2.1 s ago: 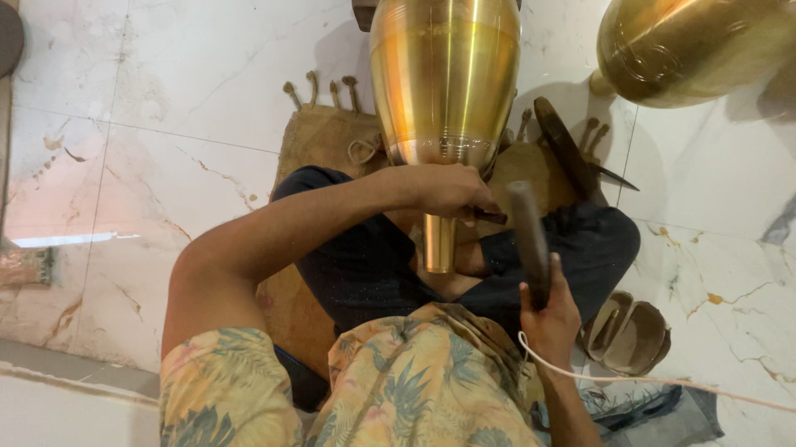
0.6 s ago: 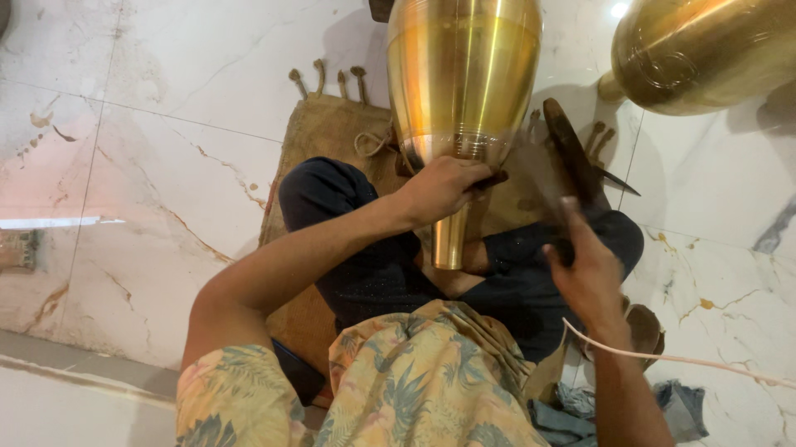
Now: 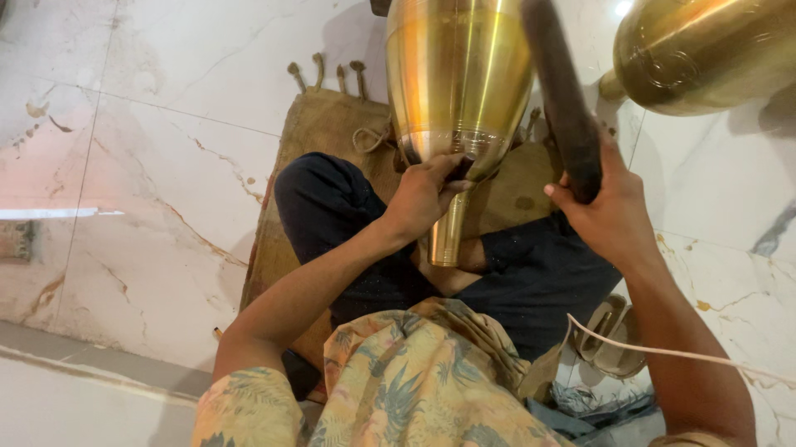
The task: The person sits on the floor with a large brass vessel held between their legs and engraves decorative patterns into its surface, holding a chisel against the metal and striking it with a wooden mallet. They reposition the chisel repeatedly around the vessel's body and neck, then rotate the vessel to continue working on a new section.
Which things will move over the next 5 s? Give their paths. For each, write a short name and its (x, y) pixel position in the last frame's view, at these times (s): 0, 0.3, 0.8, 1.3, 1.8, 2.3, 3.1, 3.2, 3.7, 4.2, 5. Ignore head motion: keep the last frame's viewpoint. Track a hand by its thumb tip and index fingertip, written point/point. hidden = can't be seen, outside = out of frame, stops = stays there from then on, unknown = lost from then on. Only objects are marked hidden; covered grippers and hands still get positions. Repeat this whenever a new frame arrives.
wooden mallet stick: (566, 106) (535, 155) (553, 193) (553, 209) (579, 214) (551, 170) (474, 91) (487, 137) (553, 143) (534, 220) (478, 207)
small metal chisel: (461, 168) (453, 167) (488, 188) (490, 186) (484, 189) (456, 168) (425, 166) (426, 170) (470, 176) (481, 194) (418, 214)
left hand: (467, 182)/(467, 153) (462, 186)/(461, 158) (478, 203)/(505, 177) (478, 202)/(506, 179) (472, 201)/(503, 181) (463, 182)/(466, 156) (451, 180)/(435, 163) (453, 183)/(440, 170) (475, 192)/(479, 163) (472, 200)/(493, 185) (424, 223)/(428, 209)
right hand: (550, 185)/(590, 112) (553, 204)/(563, 132) (547, 240)/(579, 193) (547, 258)/(578, 213) (551, 258)/(608, 218) (569, 213)/(563, 147) (499, 143)/(486, 55) (529, 160)/(477, 106) (554, 190)/(577, 126) (540, 254)/(559, 223) (444, 248)/(462, 216)

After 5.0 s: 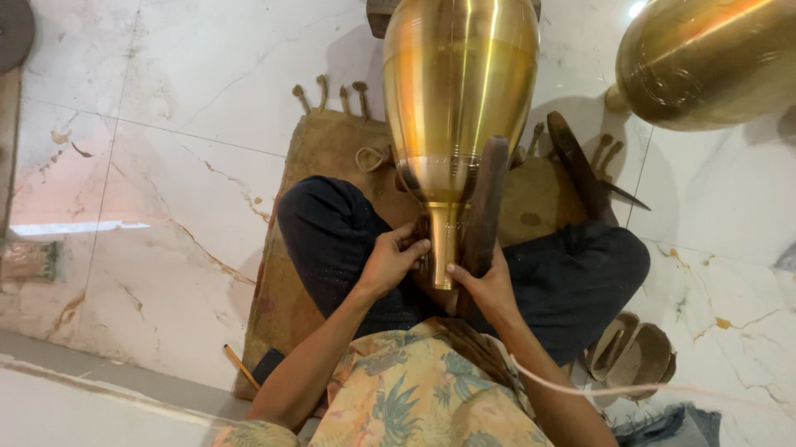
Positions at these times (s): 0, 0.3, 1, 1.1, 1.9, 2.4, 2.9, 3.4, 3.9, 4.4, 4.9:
wooden mallet stick: (483, 223) (491, 228) (631, 190) (638, 190) (562, 255) (546, 234) (602, 229) (534, 182) (526, 200) (498, 234) (557, 213)
small metal chisel: (422, 231) (423, 234) (477, 191) (478, 191) (487, 226) (488, 206) (482, 204) (438, 190) (417, 238) (429, 252) (496, 203)
left hand: (428, 240)/(432, 225) (424, 248)/(424, 221) (474, 214)/(486, 178) (474, 214)/(485, 178) (474, 237)/(499, 223) (481, 224)/(506, 194) (478, 219)/(495, 198) (456, 201)/(450, 178) (428, 246)/(427, 226) (436, 264)/(433, 242) (483, 218)/(513, 190)
right hand: (448, 266)/(466, 232) (456, 268)/(472, 237) (560, 236)/(598, 194) (560, 235)/(590, 205) (539, 278)/(561, 258) (540, 275)/(576, 238) (554, 263)/(592, 217) (556, 208)/(540, 143) (484, 252)/(501, 218) (461, 275)/(479, 238) (537, 265)/(578, 218)

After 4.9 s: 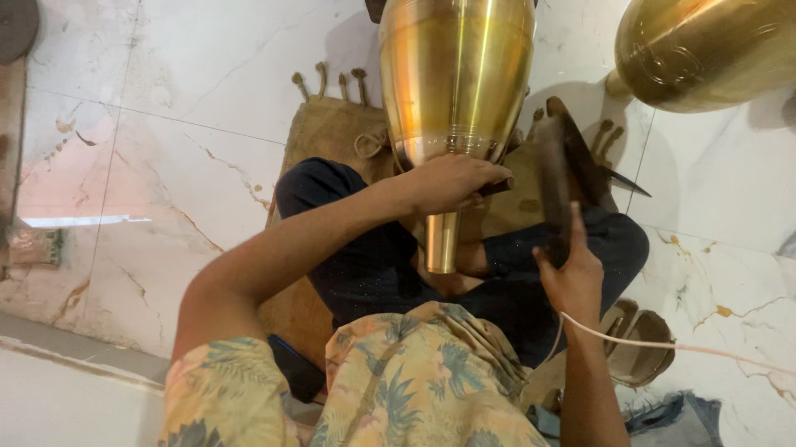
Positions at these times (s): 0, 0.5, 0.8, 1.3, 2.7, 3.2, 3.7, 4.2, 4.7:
wooden mallet stick: (556, 199) (537, 221) (585, 222) (587, 203) (495, 107) (521, 139) (573, 224) (555, 165) (509, 188)
small metal chisel: (494, 187) (494, 193) (489, 191) (480, 186) (423, 184) (447, 177) (485, 201) (359, 123) (375, 122)
left hand: (481, 204)/(510, 174) (482, 210)/(506, 187) (480, 209)/(505, 185) (474, 200)/(494, 179) (444, 187)/(431, 172) (459, 190)/(457, 168) (477, 215)/(498, 195) (375, 120)/(376, 108) (391, 125)/(391, 105)
right hand: (536, 251)/(577, 204) (531, 261)/(559, 219) (535, 251)/(566, 236) (547, 248)/(593, 206) (519, 152)/(513, 66) (542, 185)/(544, 113) (535, 260)/(580, 228) (501, 207)/(530, 180) (472, 223)/(487, 198)

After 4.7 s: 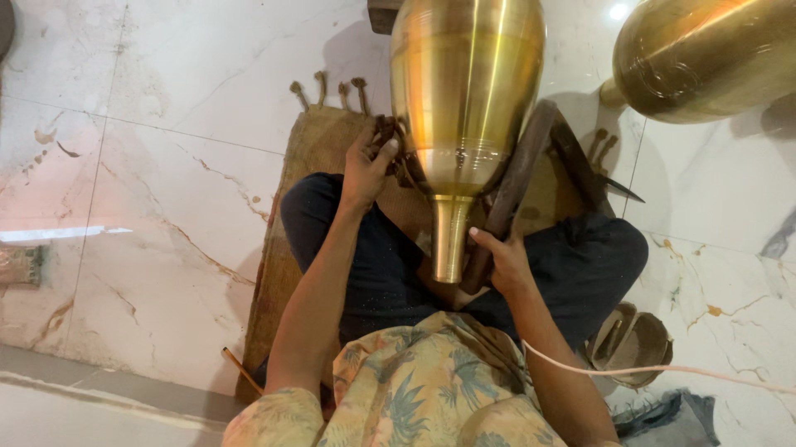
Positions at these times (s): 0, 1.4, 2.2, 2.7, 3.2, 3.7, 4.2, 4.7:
wooden mallet stick: (510, 196) (542, 236) (537, 221) (589, 230) (539, 181) (541, 204) (572, 219) (612, 228)
small metal chisel: (378, 132) (490, 213) (488, 195) (491, 200) (462, 181) (492, 198) stops
left hand: (394, 135)/(393, 115) (476, 227)/(498, 211) (478, 215)/(504, 184) (478, 217)/(503, 193) (465, 199)/(469, 175) (480, 212)/(505, 187) (482, 217)/(508, 193) (481, 216)/(507, 196)
right hand: (475, 231)/(487, 206) (524, 279)/(561, 236) (522, 272)/(559, 225) (540, 259)/(588, 226) (562, 230)/(561, 175) (541, 253)/(566, 201) (542, 264)/(585, 224) (556, 264)/(610, 230)

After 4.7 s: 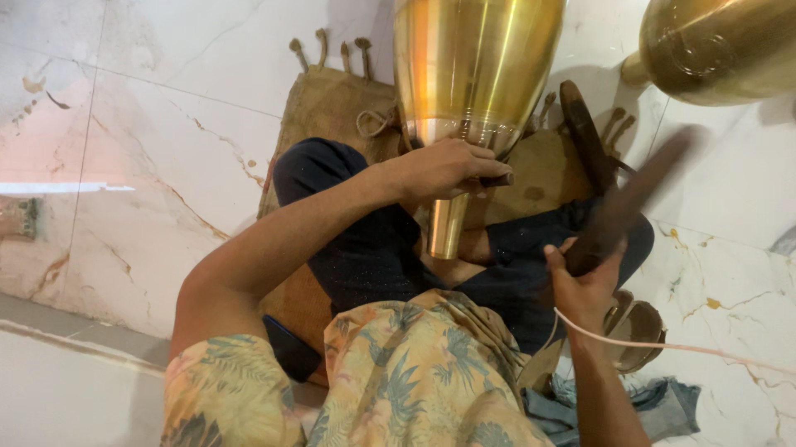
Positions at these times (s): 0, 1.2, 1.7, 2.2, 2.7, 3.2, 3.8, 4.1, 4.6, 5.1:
wooden mallet stick: (618, 214) (568, 126) (544, 147) (550, 222) (552, 149) (590, 46) (593, 113) (562, 164) (546, 201) (596, 249)
small metal chisel: (495, 180) (444, 156) (474, 162) (504, 193) (381, 120) (391, 111) (468, 163) (488, 166) (491, 173) (495, 198)
left hand: (482, 194)/(511, 174) (463, 169)/(449, 148) (479, 177)/(484, 149) (492, 192)/(525, 182) (402, 119)/(388, 98) (406, 111)/(408, 93) (473, 190)/(481, 148) (481, 189)/(500, 156) (478, 189)/(496, 169) (475, 209)/(507, 199)
right hand: (555, 248)/(616, 216) (586, 133)/(511, 85) (576, 192)/(563, 124) (549, 256)/(585, 237) (523, 205)/(556, 166) (547, 66)/(579, 30) (550, 173)/(617, 119) (541, 221)/(588, 162) (547, 248)/(571, 196) (538, 270)/(593, 248)

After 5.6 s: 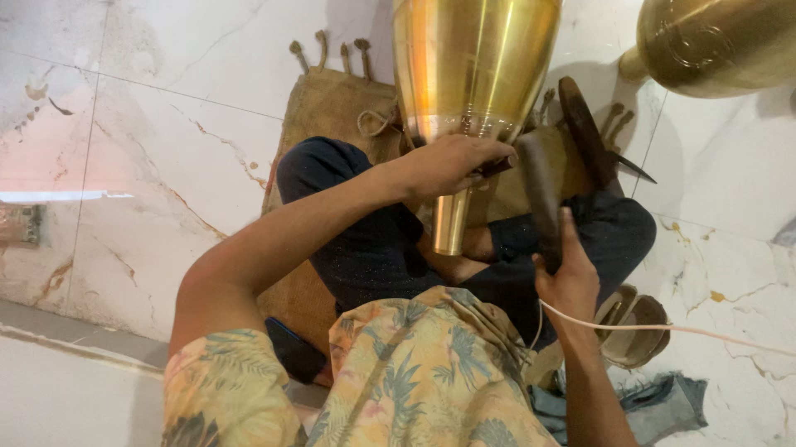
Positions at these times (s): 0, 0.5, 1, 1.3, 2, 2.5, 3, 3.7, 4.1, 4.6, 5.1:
wooden mallet stick: (544, 209) (605, 208) (564, 164) (555, 138) (567, 179) (570, 193) (618, 197) (549, 135) (559, 107) (560, 143) (626, 221)
small metal chisel: (498, 165) (499, 173) (463, 155) (445, 157) (505, 178) (499, 175) (487, 175) (438, 160) (433, 159) (445, 170) (493, 190)
left hand: (483, 181)/(514, 150) (488, 190)/(515, 164) (475, 169)/(472, 138) (465, 167)/(456, 145) (495, 194)/(524, 163) (486, 193)/(513, 162) (480, 187)/(504, 162) (459, 167)/(449, 152) (459, 169)/(444, 154) (467, 173)/(457, 161) (482, 203)/(502, 184)
right hand: (535, 258)/(566, 209) (560, 237)/(615, 206) (597, 208)/(566, 149) (579, 167)/(540, 110) (576, 232)/(596, 183) (572, 237)/(592, 207) (575, 223)/(605, 204) (558, 146)/(490, 107) (557, 110)/(483, 69) (580, 155)/(523, 119) (571, 234)/(597, 208)

